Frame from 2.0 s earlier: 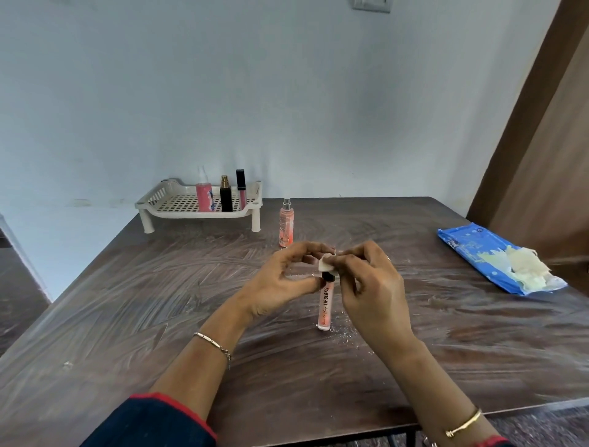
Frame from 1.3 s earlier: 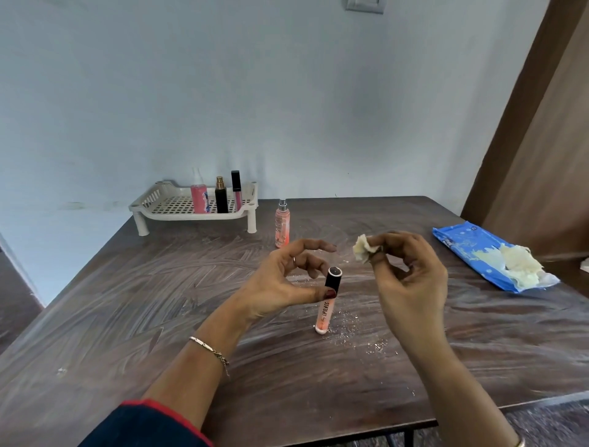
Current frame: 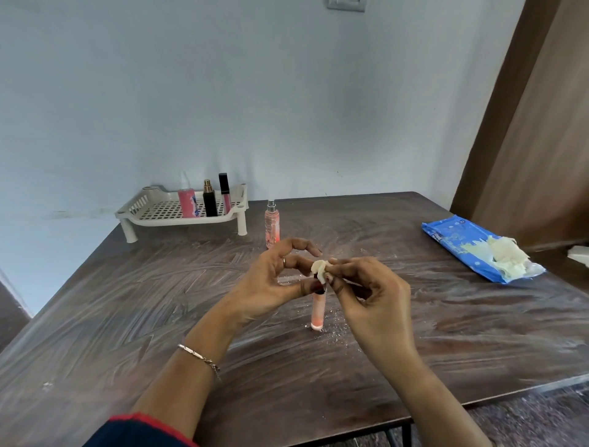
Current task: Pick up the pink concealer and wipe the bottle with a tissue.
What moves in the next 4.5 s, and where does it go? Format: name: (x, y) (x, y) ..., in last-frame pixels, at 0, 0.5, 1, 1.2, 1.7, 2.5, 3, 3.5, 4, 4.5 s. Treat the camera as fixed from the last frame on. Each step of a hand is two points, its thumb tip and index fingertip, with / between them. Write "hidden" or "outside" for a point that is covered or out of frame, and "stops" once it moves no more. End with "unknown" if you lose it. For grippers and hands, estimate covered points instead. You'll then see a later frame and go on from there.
pink concealer tube with black cap: (318, 300) (314, 297) (313, 296) (312, 298) (306, 298) (302, 295) (301, 299) (300, 294) (298, 293) (306, 289)
small crumpled white tissue: (321, 270) (322, 281) (310, 299) (314, 270) (310, 298) (309, 336) (293, 289) (310, 339) (313, 335) (316, 331)
left hand: (325, 285)/(321, 254) (299, 274)/(307, 264) (311, 275)/(308, 264) (310, 273)/(309, 260) (296, 268)/(308, 256) (296, 272)/(301, 252) (299, 269)/(295, 257) (301, 265)/(288, 259) (307, 266)/(293, 255) (292, 258)/(301, 254)
right hand: (328, 279)/(328, 272) (327, 297)/(325, 293) (324, 309)/(314, 299) (321, 279)/(318, 269) (310, 306)/(311, 301) (306, 328)/(317, 325) (297, 286)/(296, 283) (314, 331)/(302, 325) (303, 298)/(292, 286) (328, 330)/(308, 323)

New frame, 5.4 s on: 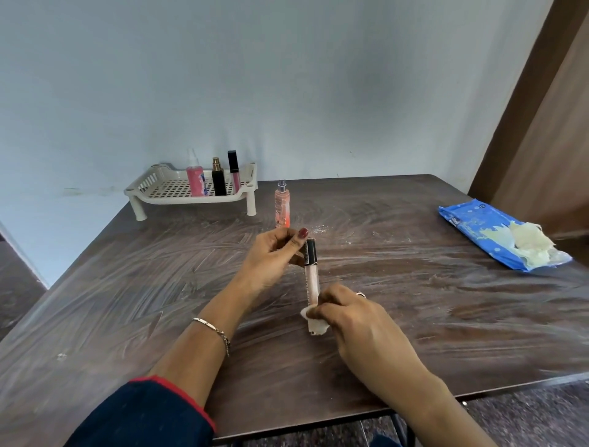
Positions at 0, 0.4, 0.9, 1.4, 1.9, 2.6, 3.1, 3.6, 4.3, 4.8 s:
pink concealer tube with black cap: (312, 276) (315, 278) (324, 309) (326, 305) (322, 298) (327, 292) (319, 285) (311, 264) (314, 274) (298, 266)
small crumpled white tissue: (315, 321) (316, 280) (309, 288) (313, 284) (325, 315) (344, 355) (332, 281) (321, 309) (323, 257) (301, 294)
left hand: (308, 235)/(314, 241) (306, 237)/(310, 237) (321, 260)/(324, 262) (316, 263)/(319, 242) (311, 259)/(310, 240) (316, 262)/(329, 247) (307, 250)/(321, 229) (294, 238)/(311, 216) (303, 249)/(310, 232) (294, 238)/(292, 233)
right hand: (330, 322)/(307, 312) (322, 284)/(306, 266) (317, 283)/(304, 277) (320, 282)/(305, 273) (336, 319)/(322, 310) (360, 338)/(336, 345) (333, 272)/(309, 269) (325, 298)/(304, 298) (329, 258)/(330, 251) (315, 306)/(303, 297)

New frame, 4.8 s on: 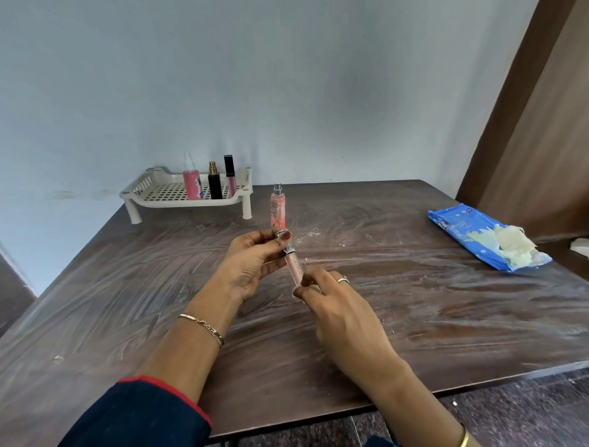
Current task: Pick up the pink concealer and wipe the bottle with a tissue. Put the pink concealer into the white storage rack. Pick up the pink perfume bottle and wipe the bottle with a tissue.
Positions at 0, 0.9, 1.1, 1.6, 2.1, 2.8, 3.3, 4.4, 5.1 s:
pink concealer tube with black cap: (294, 267) (316, 243) (312, 241) (233, 208) (157, 168) (171, 177) stops
pink perfume bottle with silver sprayer: (278, 209) (278, 209) (278, 209) (278, 209) (278, 209) (278, 209) (278, 209) (280, 210) (301, 277)
small crumpled white tissue: (297, 294) (338, 274) (338, 276) (315, 241) (296, 225) (286, 224) (294, 228) (303, 234) (341, 252)
left hand: (290, 240)/(289, 235) (297, 238)/(294, 216) (292, 236)/(291, 214) (228, 186)/(218, 174) (158, 153)/(149, 143) (178, 161)/(169, 152) (184, 141)/(174, 126) (280, 186)/(280, 182) (299, 234)/(303, 229)
right hand: (312, 306)/(299, 297) (344, 268)/(343, 263) (339, 268)/(343, 263) (316, 237)/(312, 233) (294, 223)/(286, 219) (283, 218)/(283, 223) (296, 225)/(291, 223) (298, 230)/(307, 228) (344, 259)/(347, 243)

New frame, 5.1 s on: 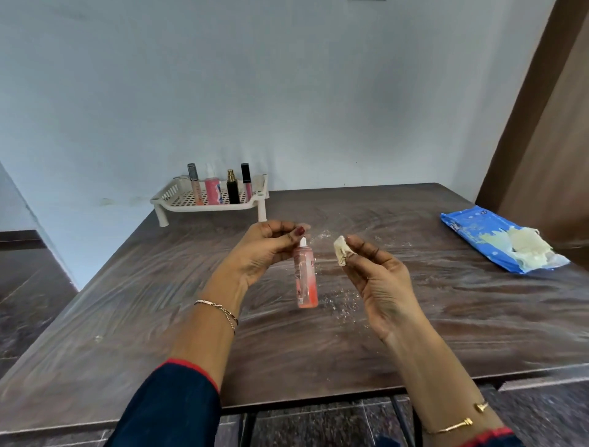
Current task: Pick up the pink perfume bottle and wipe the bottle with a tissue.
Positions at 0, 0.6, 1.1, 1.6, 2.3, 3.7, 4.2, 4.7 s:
pink perfume bottle with silver sprayer: (306, 274) (310, 284) (308, 281) (309, 287) (323, 289) stops
small crumpled white tissue: (341, 250) (303, 264) (309, 321) (307, 258) (314, 267) (324, 260) (332, 310) (326, 266)
left hand: (303, 233)/(308, 230) (308, 243)/(312, 239) (310, 245)/(312, 239) (310, 245)/(312, 240) (322, 247)/(318, 243) (323, 246)/(321, 240) (320, 247)/(319, 239) (317, 247)/(318, 239)
right hand: (344, 257)/(347, 242) (315, 280)/(305, 261) (326, 331)/(308, 319) (317, 289)/(305, 268) (326, 283)/(317, 262) (339, 266)/(327, 253) (340, 313)/(321, 303) (338, 267)/(322, 257)

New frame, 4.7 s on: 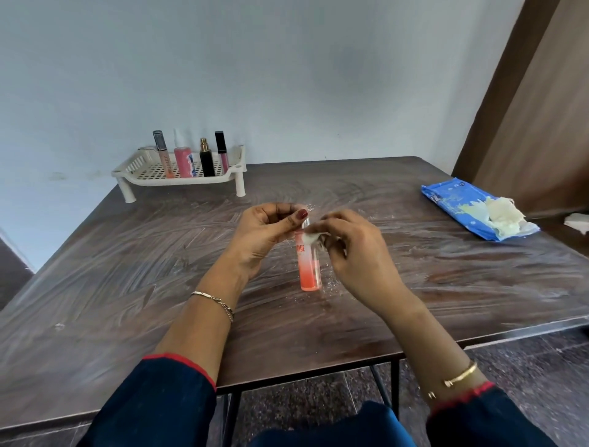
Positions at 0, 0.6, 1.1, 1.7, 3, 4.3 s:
pink perfume bottle with silver sprayer: (307, 258) (303, 254) (305, 259) (305, 252) (320, 254) (320, 248)
small crumpled white tissue: (313, 239) (313, 304) (295, 239) (320, 290) hidden (337, 233)
left hand: (302, 219)/(304, 211) (301, 217)/(304, 209) (299, 214)/(296, 213) (302, 214)/(290, 215) (324, 266)/(325, 238) (321, 266)/(328, 240)
right hand: (325, 240)/(308, 229) (330, 302)/(309, 299) (305, 247)/(296, 228) (333, 292)/(316, 282) (328, 254)/(322, 232) (333, 241)/(330, 220)

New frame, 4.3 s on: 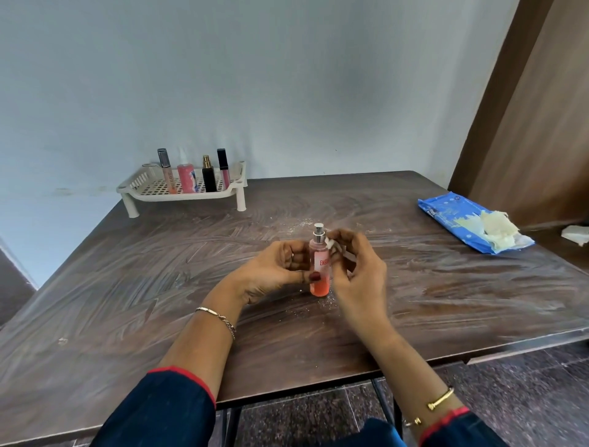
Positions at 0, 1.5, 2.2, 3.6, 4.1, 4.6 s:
pink perfume bottle with silver sprayer: (319, 262) (301, 231) (299, 225) (294, 221) (315, 224) (343, 261)
small crumpled white tissue: (335, 247) (323, 217) hidden (315, 256) (336, 253) (347, 231)
left hand: (320, 279)/(327, 254) (310, 230)/(321, 235) (267, 206)/(321, 227) (302, 221)/(302, 212) (328, 226)/(325, 214) (357, 270)/(357, 245)
right hand: (332, 255)/(328, 235) (328, 221)/(324, 206) (307, 273)/(300, 261) (307, 261)/(313, 252) (336, 252)/(339, 243) (361, 246)/(347, 230)

